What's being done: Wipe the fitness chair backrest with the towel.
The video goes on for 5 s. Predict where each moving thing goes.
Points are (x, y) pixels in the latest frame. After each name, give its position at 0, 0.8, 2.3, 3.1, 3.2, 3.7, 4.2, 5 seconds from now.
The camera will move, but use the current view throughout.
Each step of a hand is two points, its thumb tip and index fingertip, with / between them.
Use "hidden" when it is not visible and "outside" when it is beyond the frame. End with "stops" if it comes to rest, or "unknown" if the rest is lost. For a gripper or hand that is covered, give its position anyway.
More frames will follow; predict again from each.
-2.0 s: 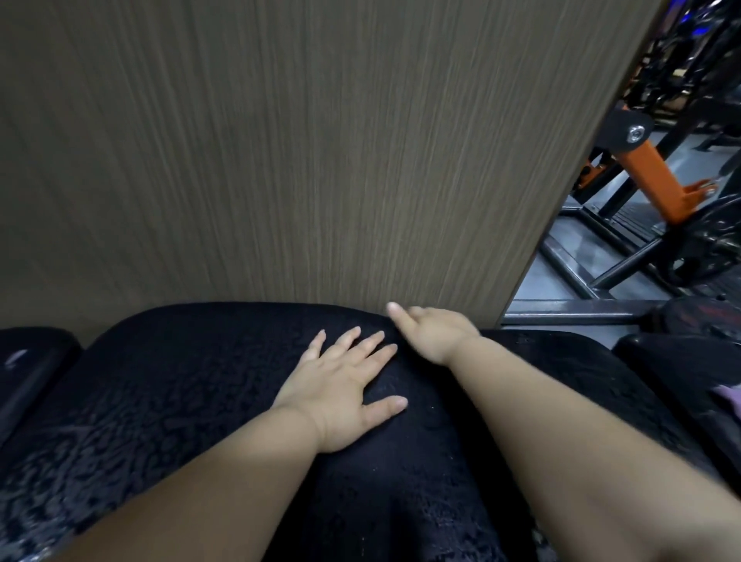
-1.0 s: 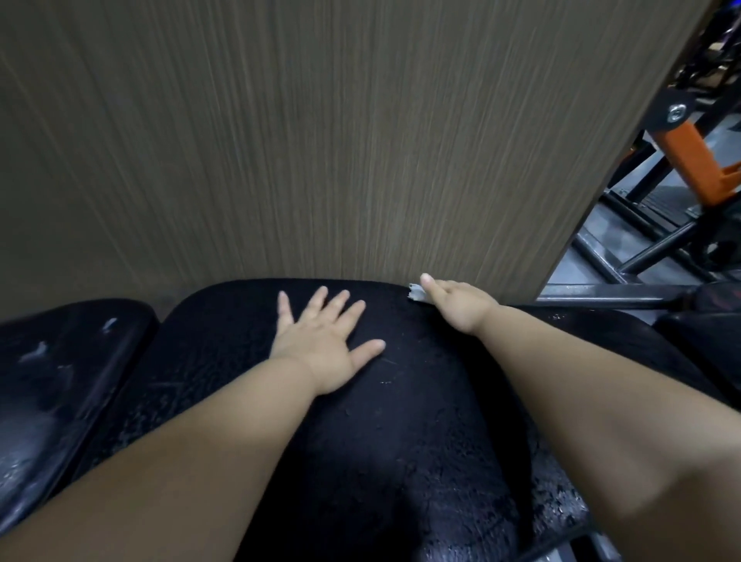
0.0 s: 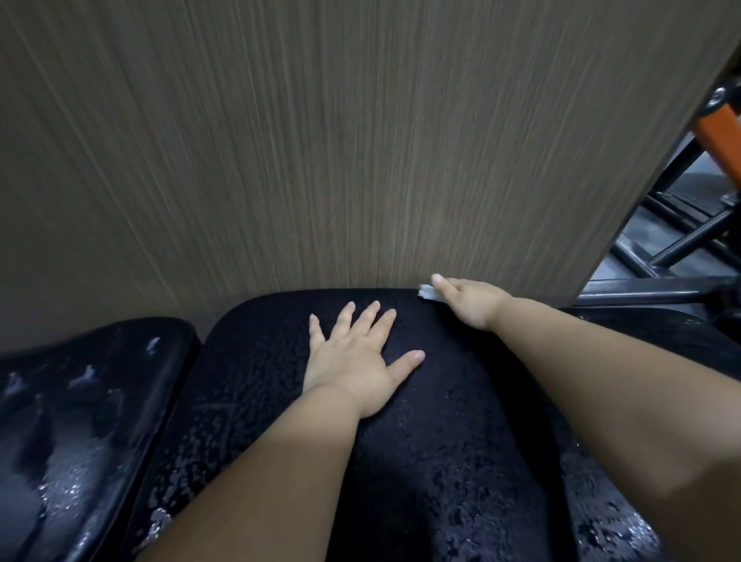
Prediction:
light blue towel: (431, 293) (389, 290) (389, 296) (265, 296) (284, 296) (266, 302) (246, 319) (212, 368)
left hand: (420, 347)/(391, 303) (423, 350)/(392, 303) (390, 305)/(387, 268) (261, 297)/(266, 301) (280, 294)/(283, 290) (261, 303)/(272, 297) (246, 282)/(232, 301) (211, 378)/(206, 335)
right hand: (434, 276)/(436, 282) (389, 276)/(394, 285) (412, 257)/(389, 256) (387, 315)/(378, 287) (379, 320)/(366, 292) (375, 323)/(362, 295) stops

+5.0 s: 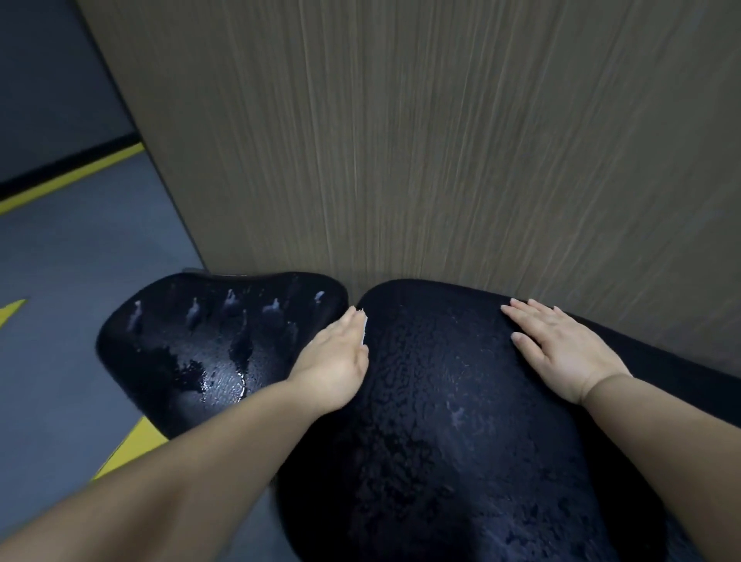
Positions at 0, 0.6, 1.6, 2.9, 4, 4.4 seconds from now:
light blue towel: (364, 329) (373, 315) (355, 359) (315, 486) outside outside
left hand: (363, 337)/(363, 301) (376, 317)/(371, 290) (354, 371)/(354, 331) (327, 494)/(310, 430) (334, 471)/(351, 436) (435, 514)/(432, 443)
right hand: (515, 331)/(502, 301) (516, 331)/(504, 302) (434, 398)/(445, 350) (428, 487)/(433, 419) outside/(329, 476) outside/(507, 561)

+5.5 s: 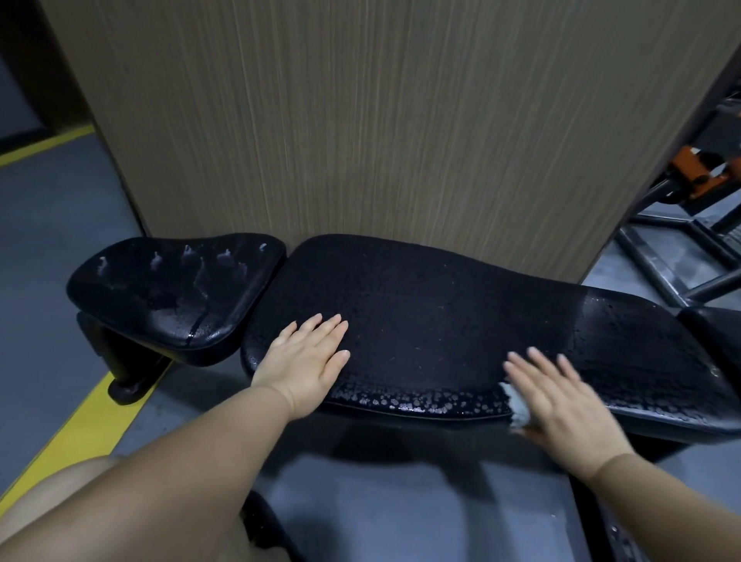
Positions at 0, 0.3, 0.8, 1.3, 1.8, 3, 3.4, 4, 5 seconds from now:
light blue towel: (518, 406) (477, 410) (422, 412) (480, 408) (439, 411) (532, 394) (528, 396) (579, 399) (657, 406)
left hand: (340, 349)/(345, 313) (345, 351)/(348, 314) (342, 347)/(345, 315) (347, 349)/(347, 315) (345, 347)/(346, 314) (348, 352)/(347, 316) (349, 346)/(349, 313) (443, 340)/(442, 311) (564, 340)/(559, 313)
right hand: (519, 447)/(503, 365) (484, 447)/(467, 366) (434, 436)/(415, 371) (492, 438)/(469, 365) (452, 433)/(432, 367) (543, 449)/(528, 360) (530, 455)/(524, 363) (588, 453)/(576, 367) (628, 441)/(633, 365)

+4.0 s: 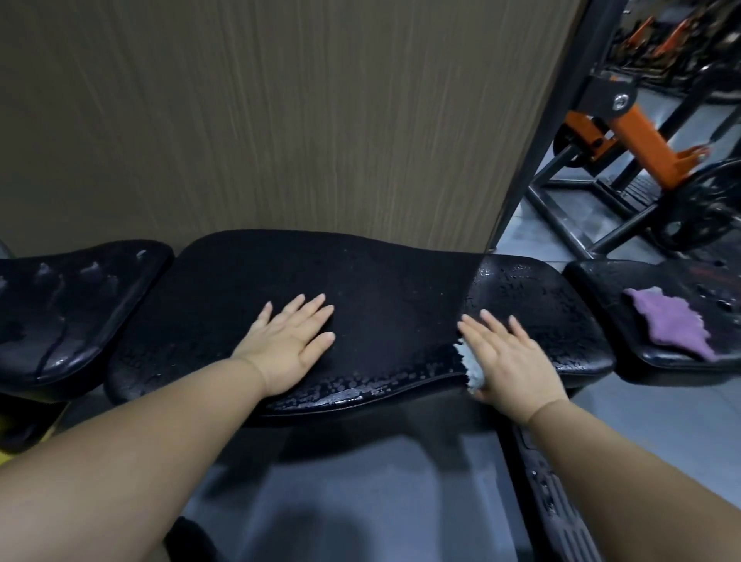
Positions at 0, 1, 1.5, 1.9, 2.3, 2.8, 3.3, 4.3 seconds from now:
light blue towel: (472, 364) (537, 359) (572, 337) (568, 338) (527, 277) (512, 258) (552, 352) (492, 267)
left hand: (328, 329)/(331, 299) (451, 310)/(450, 284) stops
right hand: (484, 413)/(467, 334) (512, 397)/(518, 324) (559, 334)/(576, 296) (564, 347)/(567, 325) (520, 285)/(528, 261) (509, 261)/(515, 244) (552, 370)/(541, 335) (484, 275)/(484, 253)

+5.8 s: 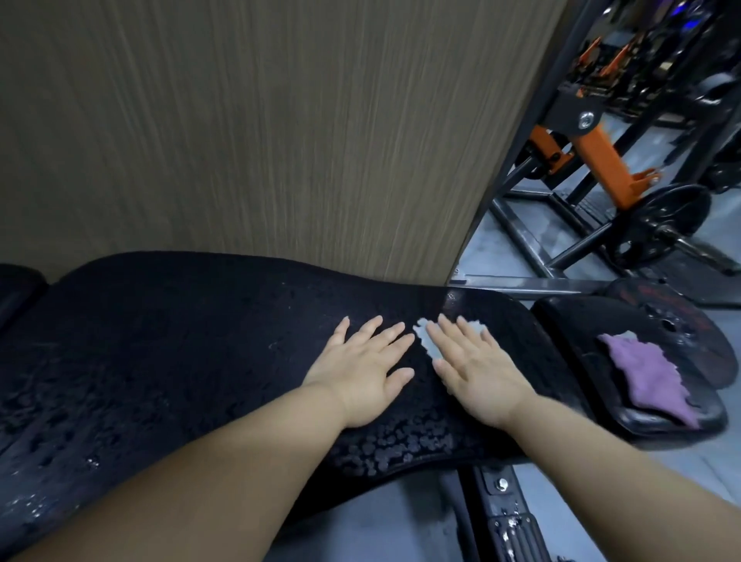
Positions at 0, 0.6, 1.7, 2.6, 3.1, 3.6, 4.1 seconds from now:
light blue towel: (440, 340) (417, 368) (414, 404) (362, 284) (366, 316) (357, 428) (322, 298)
left hand: (411, 365)/(411, 327) (360, 370)/(364, 329) (361, 371)/(362, 327) (334, 362)/(331, 315) (325, 352)/(328, 312) (270, 361)/(277, 321) (270, 358)/(278, 318)
right hand: (432, 354)/(428, 317) (424, 394)/(406, 343) (403, 428)/(401, 384) (355, 292)/(357, 268) (352, 334)/(354, 299) (346, 460)/(339, 411) (314, 312)/(311, 282)

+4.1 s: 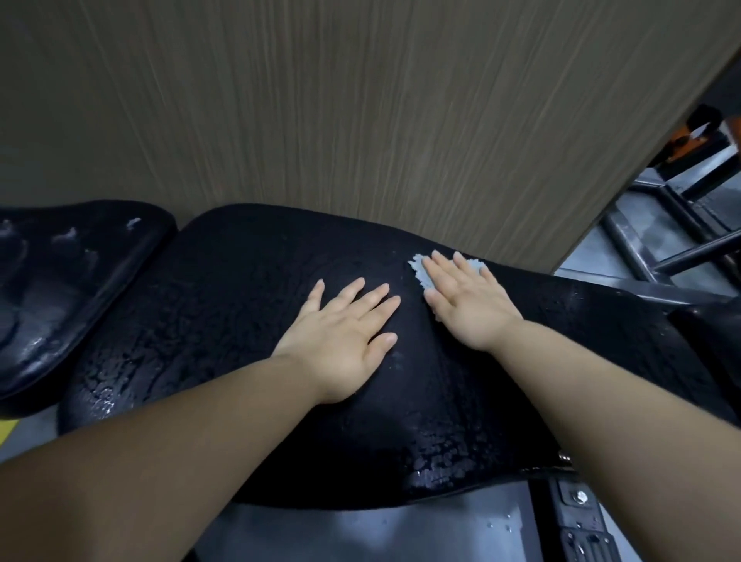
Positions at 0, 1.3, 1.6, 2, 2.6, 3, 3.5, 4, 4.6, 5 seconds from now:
light blue towel: (438, 272) (449, 424) (410, 386) (390, 303) (403, 235) (371, 331) (322, 437) (332, 328) (353, 230) (342, 249)
left hand: (391, 328)/(397, 287) (527, 445)/(501, 365) (451, 396)/(448, 336) (420, 310)/(421, 272) (429, 235)/(424, 216) (400, 341)/(405, 296) (357, 455)/(372, 384) (361, 338)/(365, 293) (377, 231)/(373, 209) (368, 254)/(366, 225)
right hand: (430, 286)/(426, 254) (518, 355)/(500, 318) (469, 334)/(456, 299) (452, 326)/(447, 290) (455, 325)/(443, 289) (450, 323)/(444, 289) (419, 341)/(420, 304) (404, 346)/(400, 306) (399, 336)/(400, 290) (394, 328)/(399, 288)

